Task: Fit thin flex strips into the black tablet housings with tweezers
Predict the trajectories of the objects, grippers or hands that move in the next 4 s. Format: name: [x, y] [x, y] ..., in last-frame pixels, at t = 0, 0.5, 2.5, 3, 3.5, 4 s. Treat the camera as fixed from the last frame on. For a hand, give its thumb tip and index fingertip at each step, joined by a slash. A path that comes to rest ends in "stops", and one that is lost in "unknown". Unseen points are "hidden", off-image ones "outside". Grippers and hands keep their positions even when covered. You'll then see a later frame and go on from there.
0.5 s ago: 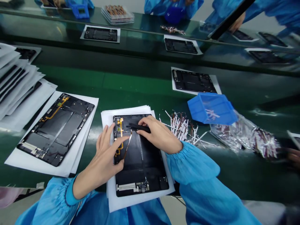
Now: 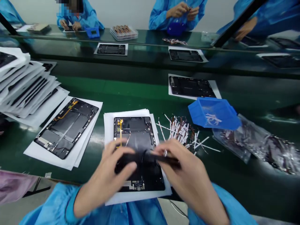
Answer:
black tweezers: [162, 158] outside [237, 115] [158, 162] stops
thin dark flex strip: [144, 156] [147, 179] hidden [142, 131] stops
left hand: [130, 163]/[135, 155] [154, 194]/[155, 194] [128, 148]/[139, 150] [141, 132]/[139, 132] stops
right hand: [155, 153]/[154, 156] [163, 206]/[151, 190] [231, 112]/[228, 110] [152, 154]/[146, 146] stops

